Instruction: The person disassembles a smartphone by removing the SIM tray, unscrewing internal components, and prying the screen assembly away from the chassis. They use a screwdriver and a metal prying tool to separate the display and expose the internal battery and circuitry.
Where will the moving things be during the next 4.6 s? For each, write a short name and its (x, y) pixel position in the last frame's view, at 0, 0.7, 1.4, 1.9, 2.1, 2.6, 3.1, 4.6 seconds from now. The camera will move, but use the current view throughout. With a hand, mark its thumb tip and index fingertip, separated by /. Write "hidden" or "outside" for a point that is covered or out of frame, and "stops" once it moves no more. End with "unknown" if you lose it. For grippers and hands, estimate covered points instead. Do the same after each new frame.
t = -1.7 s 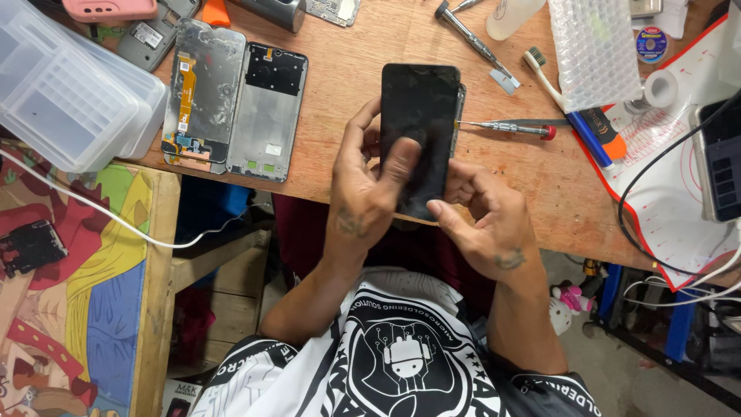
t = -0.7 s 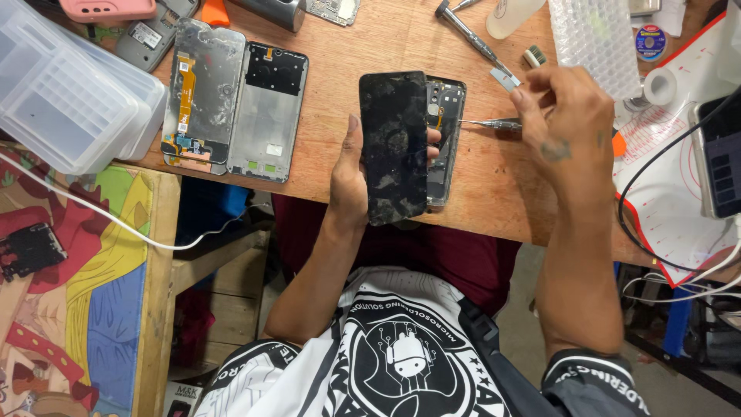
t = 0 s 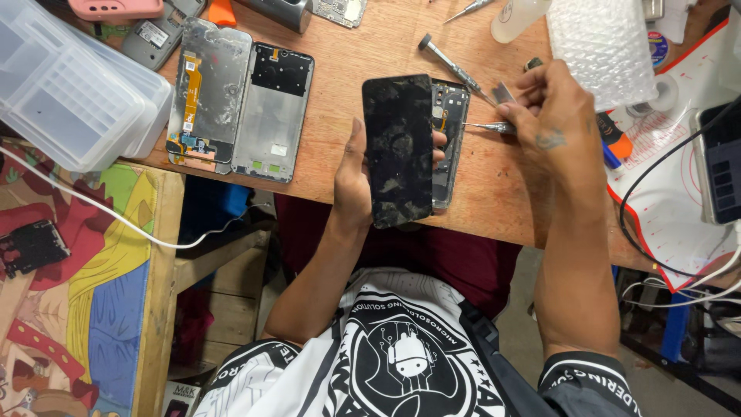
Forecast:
black smartphone screen assembly: (399, 151) (406, 163) (408, 163) (409, 163) (409, 164) (410, 168) (413, 172) (420, 176)
thin metal prying blade: (504, 95) (431, 83) (435, 86) (440, 88) (441, 90) (451, 95) (454, 103) (450, 110)
gray metal precision screwdriver: (453, 67) (433, 56) (473, 29) stops
left hand: (351, 123)/(421, 120) (364, 127)/(427, 126) (367, 129)/(428, 129) (365, 131)/(426, 128) (370, 130)/(430, 140) (371, 140)/(396, 159) (377, 142)/(412, 145) (392, 144)/(439, 164)
right hand: (504, 101)/(524, 87) (436, 79)/(435, 68) (445, 88)/(441, 77) (449, 90)/(448, 80) (449, 91)/(450, 84) (458, 97)/(453, 88) (458, 104)/(456, 92) (452, 115)/(451, 103)

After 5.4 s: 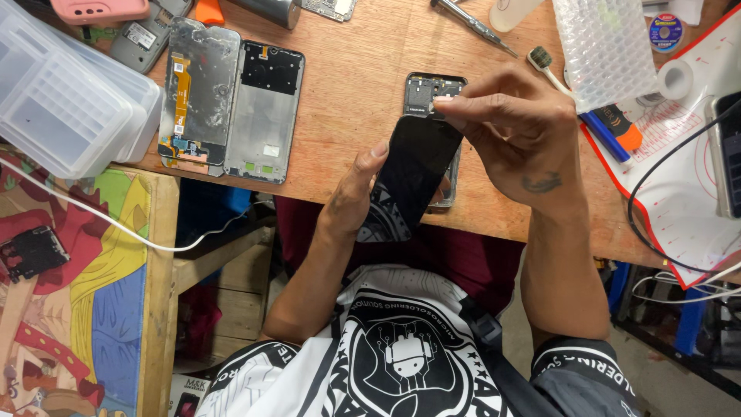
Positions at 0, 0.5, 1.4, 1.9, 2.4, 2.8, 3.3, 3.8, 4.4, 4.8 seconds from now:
black smartphone screen assembly: (411, 176) (410, 174) (415, 181) (409, 178) (410, 172) (397, 165) stops
thin metal prying blade: (438, 112) (436, 109) (443, 121) (436, 116) (442, 103) (415, 83) stops
clear squeeze bottle with needle tip: (513, 10) (513, 10) (513, 10) (513, 10) (513, 10) (513, 10) outside outside (526, 94) (528, 94)
left hand: (378, 144)/(419, 146) (382, 140)/(427, 144) (385, 151)/(423, 158) (380, 145)/(421, 154) (375, 136)/(429, 148) (360, 123)/(421, 125) stops
right hand: (448, 115)/(443, 105) (450, 109)/(441, 109) (454, 126)/(447, 111) (445, 116)/(440, 109) (462, 90)/(453, 59) outside (489, 7)/outside outside (506, 117)/(520, 61) (511, 119)/(524, 64)

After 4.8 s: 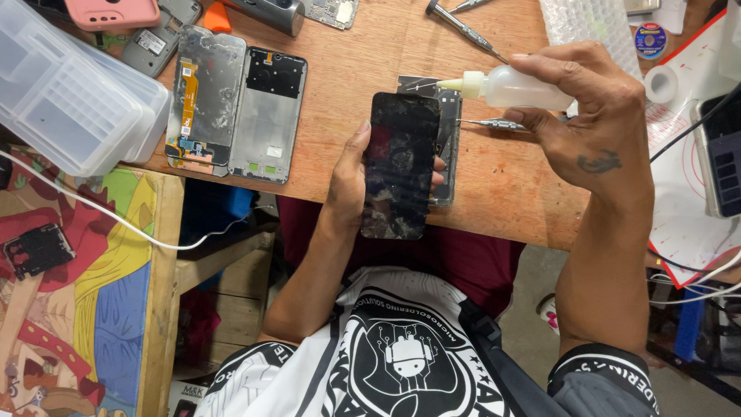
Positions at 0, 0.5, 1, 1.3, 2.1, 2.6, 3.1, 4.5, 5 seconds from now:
black smartphone screen assembly: (399, 166) (400, 166) (406, 167) (403, 166) (404, 169) (405, 174) (405, 175) (413, 181) (412, 181)
thin metal prying blade: (417, 86) (418, 86) hidden hidden (421, 103) (426, 107) (428, 110) (436, 119) (437, 120)
clear squeeze bottle with needle tip: (521, 88) (560, 27) (522, 9) (511, 15) stops
left hand: (363, 123)/(419, 123) (364, 123)/(420, 124) (368, 127)/(424, 127) (368, 130)/(423, 131) (369, 132)/(419, 133) (368, 133)/(424, 142) (376, 135)/(423, 143) (386, 143)/(421, 157) (385, 143)/(422, 162)
right hand: (507, 117)/(518, 63) (545, 43)/outside (487, 25)/outside (525, 31)/(565, 3) (433, 104)/(435, 101) (439, 116)/(434, 101) (437, 115)/(441, 107) (447, 125)/(443, 112) (446, 123)/(442, 115)

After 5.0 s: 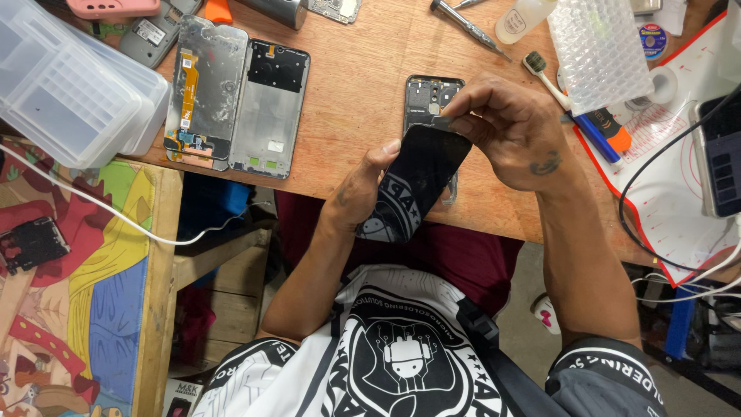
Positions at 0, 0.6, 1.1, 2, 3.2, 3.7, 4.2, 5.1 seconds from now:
left hand: (389, 143)/(424, 163) (395, 142)/(431, 166) (396, 143)/(430, 155) (395, 146)/(440, 168) (397, 144)/(441, 167) (407, 146)/(438, 177) (408, 143)/(447, 175) (414, 145)/(440, 179)
right hand: (451, 124)/(448, 116) (451, 128)/(446, 119) (448, 126)/(445, 119) (452, 126)/(450, 111) (451, 130)/(446, 115) (453, 135)/(445, 125) (446, 135)/(440, 126) (454, 138)/(446, 135)

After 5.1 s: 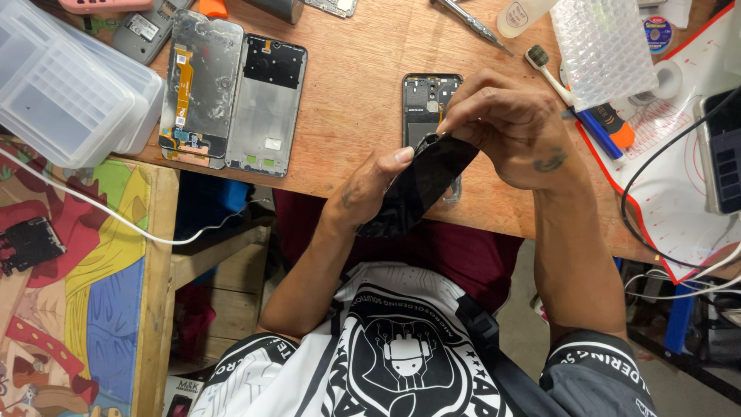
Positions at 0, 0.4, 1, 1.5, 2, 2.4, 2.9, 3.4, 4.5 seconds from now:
black smartphone screen assembly: (420, 184) (420, 185) (422, 185) (424, 182) (414, 166) (423, 168) (423, 165) (422, 166) (411, 175)
thin metal prying blade: hidden hidden hidden (488, 111) (493, 150) (493, 149) (493, 149) (493, 149) hidden
left hand: (413, 140)/(439, 174) (407, 149)/(451, 182) (415, 159)/(454, 180) (411, 156)/(449, 180) (388, 147)/(438, 157) (429, 154)/(460, 127) (426, 152)/(459, 122) (416, 150)/(453, 127) (402, 142)/(441, 142)
right hand: (454, 133)/(446, 130) (458, 137)/(454, 138) (457, 139)/(457, 139) (493, 109)/(513, 92) (500, 144)/(511, 132) (447, 177)/(472, 129) (435, 164)/(461, 129) (427, 176)/(454, 132) (426, 196)/(433, 139)

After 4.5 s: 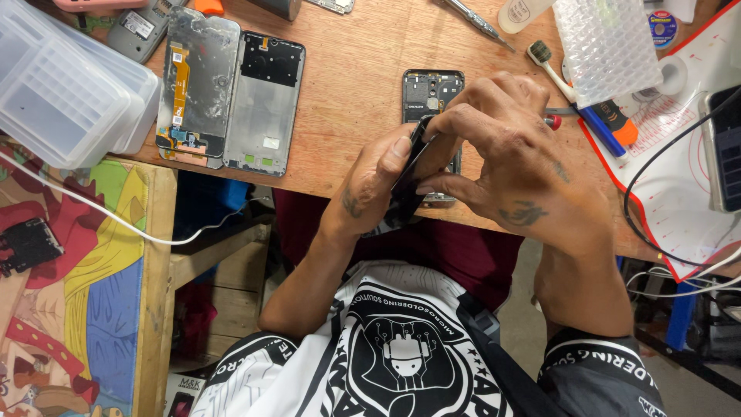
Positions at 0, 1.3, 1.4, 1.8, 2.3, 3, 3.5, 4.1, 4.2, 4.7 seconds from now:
black smartphone screen assembly: (411, 174) (410, 185) (411, 185) (409, 188) (409, 191) (407, 179) (407, 182) (389, 165) (388, 165) (419, 153)
left hand: (401, 140)/(443, 139) (404, 130)/(434, 169) (404, 128)/(437, 168) (400, 127)/(434, 159) (399, 133)/(431, 160) (398, 137)/(431, 136) (386, 136)/(436, 146) (316, 92)/(388, 93) (308, 95)/(379, 78) (288, 163)/(333, 70)
right hand: (427, 196)/(433, 137) (434, 174)/(433, 131) (439, 173)/(432, 132) (430, 175)/(438, 139) (425, 177)/(442, 144) (430, 181)/(438, 150) (422, 188)/(437, 158) (444, 197)/(469, 166) (442, 205)/(481, 163) (438, 234)/(533, 93)

